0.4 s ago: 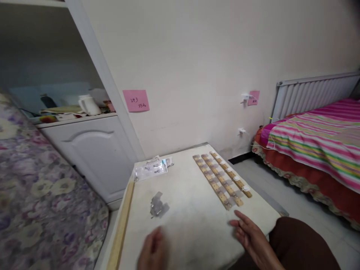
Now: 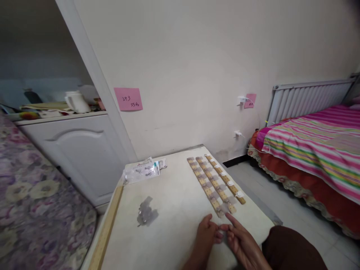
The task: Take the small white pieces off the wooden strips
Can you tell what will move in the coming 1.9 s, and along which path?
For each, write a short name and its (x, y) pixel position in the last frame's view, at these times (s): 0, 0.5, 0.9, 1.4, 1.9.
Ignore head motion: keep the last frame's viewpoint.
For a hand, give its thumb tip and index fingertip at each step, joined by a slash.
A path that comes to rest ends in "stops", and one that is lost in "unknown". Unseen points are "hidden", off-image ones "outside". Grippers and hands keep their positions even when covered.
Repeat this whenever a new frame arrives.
wooden strip with clear adhesive hooks: (205, 184) (204, 185) (198, 186) (197, 186) (195, 187)
left hand: (217, 227)/(213, 216) (216, 224)/(218, 216) (206, 212)/(206, 212) (204, 211)/(201, 209) (203, 219)/(193, 208)
right hand: (226, 227)/(227, 214) (223, 223)/(223, 213) (218, 220)/(216, 214) (209, 208)/(207, 209) (202, 209)/(199, 207)

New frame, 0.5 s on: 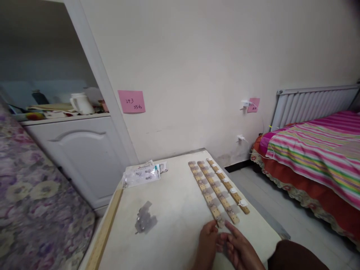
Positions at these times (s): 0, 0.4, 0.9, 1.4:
wooden strip with clear adhesive hooks: (205, 191) (200, 192) (199, 192) (196, 193)
left hand: (219, 235)/(220, 225) (208, 222)/(207, 222) (206, 221)/(202, 217) (204, 229)/(194, 216)
right hand: (226, 234)/(225, 223) (221, 231)/(218, 224) (211, 217)/(209, 218) (204, 218)/(200, 216)

